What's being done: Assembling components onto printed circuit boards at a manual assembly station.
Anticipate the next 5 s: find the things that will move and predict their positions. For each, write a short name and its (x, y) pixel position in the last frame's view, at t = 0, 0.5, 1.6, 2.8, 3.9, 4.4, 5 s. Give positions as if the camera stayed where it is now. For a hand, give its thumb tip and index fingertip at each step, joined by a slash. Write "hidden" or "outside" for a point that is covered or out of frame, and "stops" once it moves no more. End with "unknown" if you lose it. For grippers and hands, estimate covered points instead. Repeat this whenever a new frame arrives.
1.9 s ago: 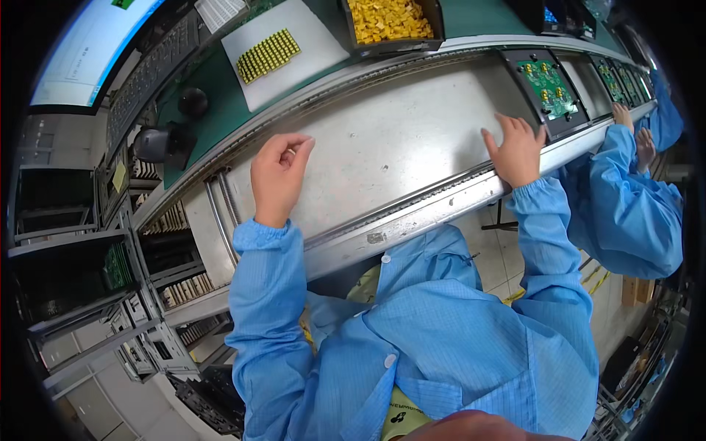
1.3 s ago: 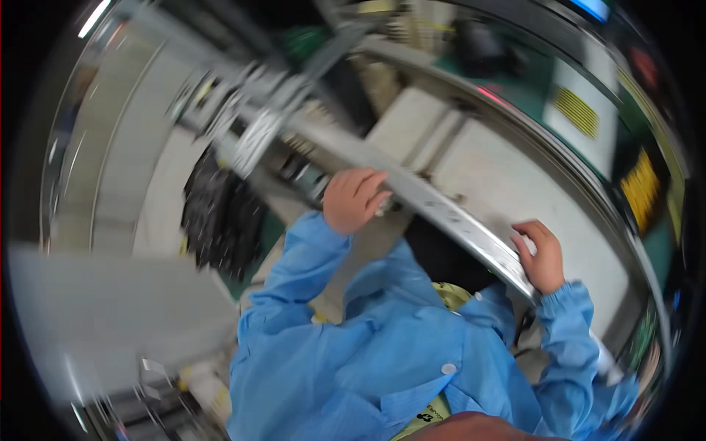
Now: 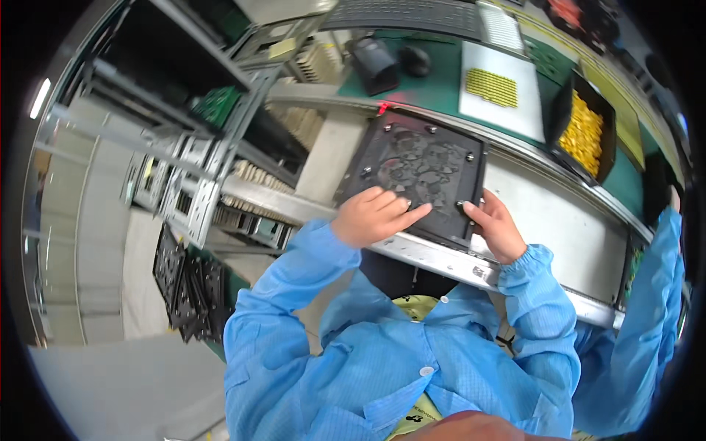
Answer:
black PCB carrier tray: (417, 176) (439, 174) (424, 163) stops
green four-circle circuit board panel: hidden hidden hidden (373, 125) (404, 93) (382, 77) (430, 128)
left hand: (395, 217)/(429, 204) (340, 167)/(339, 139) (319, 154)/(321, 137) (341, 158)/(360, 140) (375, 124)/(395, 108) (360, 107)/(376, 89) (381, 123)/(390, 125)
right hand: (465, 204)/(461, 186) (442, 204)/(448, 186) (467, 202)/(491, 175) (442, 216)/(438, 207) (437, 214)/(433, 207) (436, 215)/(433, 208) (479, 173)/(478, 159)

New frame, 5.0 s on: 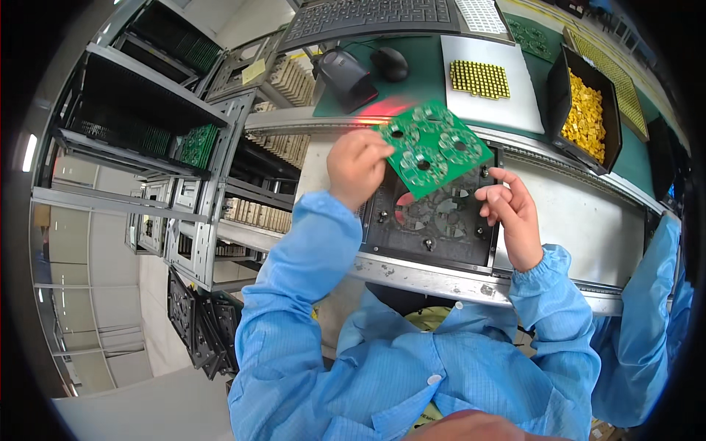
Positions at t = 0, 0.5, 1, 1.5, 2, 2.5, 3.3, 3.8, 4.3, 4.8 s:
green four-circle circuit board panel: (434, 148) (401, 109) (459, 190) (450, 139) (396, 95) (444, 139) (449, 198) stops
left hand: (379, 150)/(389, 153) (357, 117)/(360, 114) (412, 157)/(412, 158) (394, 125)/(398, 116) (353, 103)/(352, 104) (434, 174)/(432, 142) (416, 170)/(401, 137) (413, 170)/(405, 150) (438, 164)/(445, 141) (440, 173)/(449, 156)
right hand: (493, 192)/(490, 173) (478, 204)/(474, 195) (509, 181)/(485, 176) (499, 187)/(485, 168) (483, 208)/(472, 188) (489, 197)/(497, 161) (485, 190)/(496, 162) (450, 242)/(449, 196) (500, 181)/(505, 171) (502, 181)/(503, 167)

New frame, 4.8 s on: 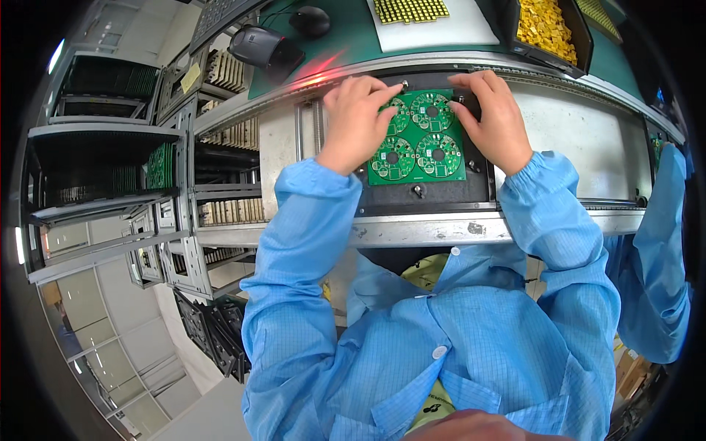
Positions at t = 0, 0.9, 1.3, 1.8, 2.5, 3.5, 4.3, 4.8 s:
small yellow-topped inductor: hidden hidden hidden hidden hidden (415, 104) (426, 101) (433, 99)
small yellow-topped inductor: hidden hidden hidden hidden hidden (484, 95) (448, 123) (437, 140)
left hand: (391, 113)/(396, 92) (425, 189)/(431, 162) (387, 167)/(393, 150) (360, 181)/(365, 164) (407, 30)/(405, 26) (409, 103)/(413, 100) (404, 106)/(414, 104) (403, 107)/(415, 102)
right hand: (462, 102)/(457, 86) (508, 242)/(502, 220) (464, 176)/(470, 163) (462, 158)/(469, 147) (425, 26)/(426, 22) (494, 90)/(481, 97) (457, 127)/(456, 118) (442, 141)/(439, 134)

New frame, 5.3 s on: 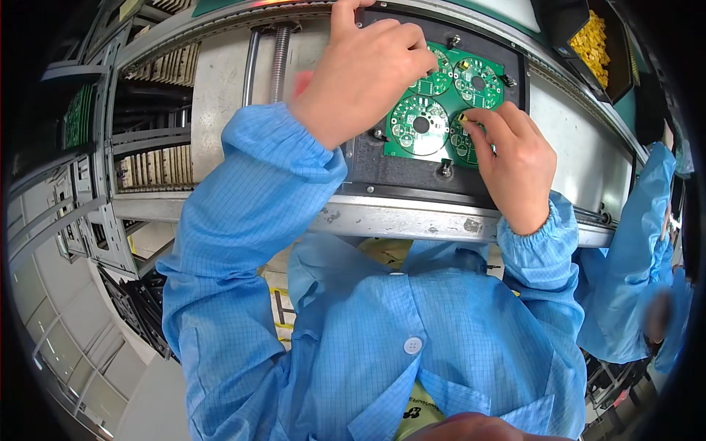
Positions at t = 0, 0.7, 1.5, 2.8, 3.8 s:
small yellow-topped inductor: (462, 117) (447, 117) stops
left hand: (417, 66)/(428, 67) (417, 47)/(441, 27) (408, 46)/(427, 28) (426, 48)/(440, 40) (445, 105)/(443, 90)
right hand: (471, 125)/(475, 118) (505, 94)/(499, 88) (488, 102)/(484, 100) (487, 109)/(476, 103) (540, 71)/(552, 44)

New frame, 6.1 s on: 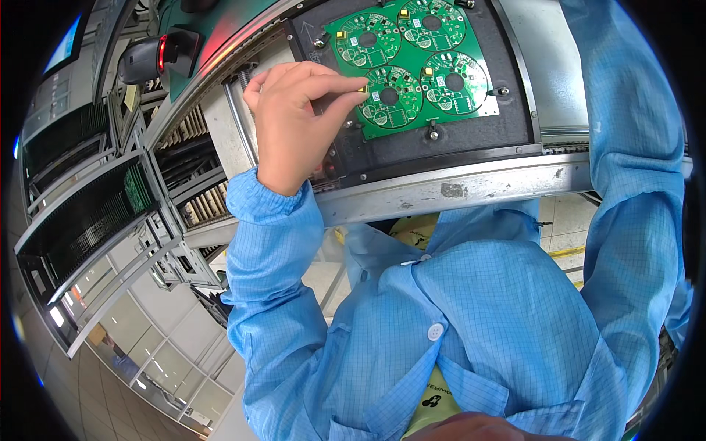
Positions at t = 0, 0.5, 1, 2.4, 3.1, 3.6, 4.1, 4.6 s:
small yellow-topped inductor: (363, 88) (370, 88) hidden hidden hidden hidden hidden (378, 80)
handful of yellow box capacitors: hidden hidden hidden (445, 33) (427, 27) (434, 29) (433, 42) (354, 17)
yellow box capacitor: hidden hidden hidden hidden hidden hidden (419, 22) (400, 6)
left hand: (358, 99)/(358, 88) (356, 96)/(365, 87) (395, 82)/(402, 44) outside/(458, 3) (400, 2)/outside (439, 21)/outside (412, 7)/(446, 9) (401, 6)/outside

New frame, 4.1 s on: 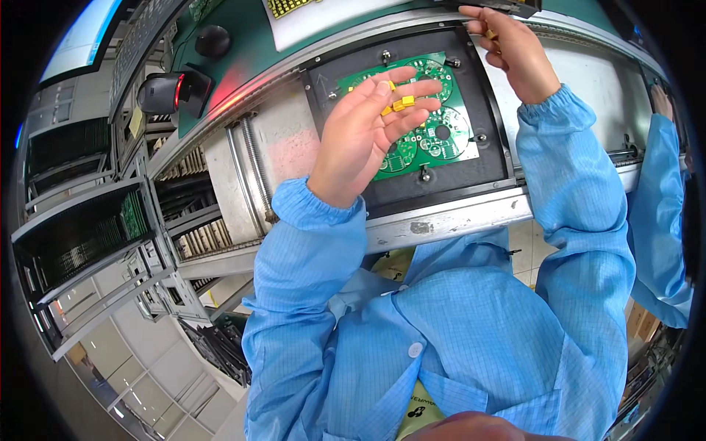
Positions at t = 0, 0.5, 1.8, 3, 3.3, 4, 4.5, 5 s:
handful of yellow box capacitors: (399, 105) (338, 84) hidden (333, 109) hidden hidden hidden hidden
handful of yellow box capacitors: (491, 35) (472, 46) hidden hidden (469, 58) (479, 62) (466, 66) (448, 91)
yellow box capacitor: (390, 86) (377, 71) (388, 75) (392, 72) (399, 68) stops
yellow box capacitor: hidden hidden hidden hidden (369, 86) (410, 132) (400, 121) (390, 111)
left hand: (383, 77)/(412, 74) (375, 75)/(373, 66) (383, 86)/(376, 81) (352, 75)/(358, 62) (367, 82)/(373, 64) (400, 137)/(399, 126) (411, 145)/(414, 137) (388, 124)/(387, 109)
right hand: (481, 14)/(461, 14) (459, 16)/(438, 24) (437, 31)/(429, 29) (410, 73)/(400, 67) (445, 35)/(423, 28) (460, 28)/(424, 20) (450, 26)/(412, 20) (428, 112)/(421, 104)

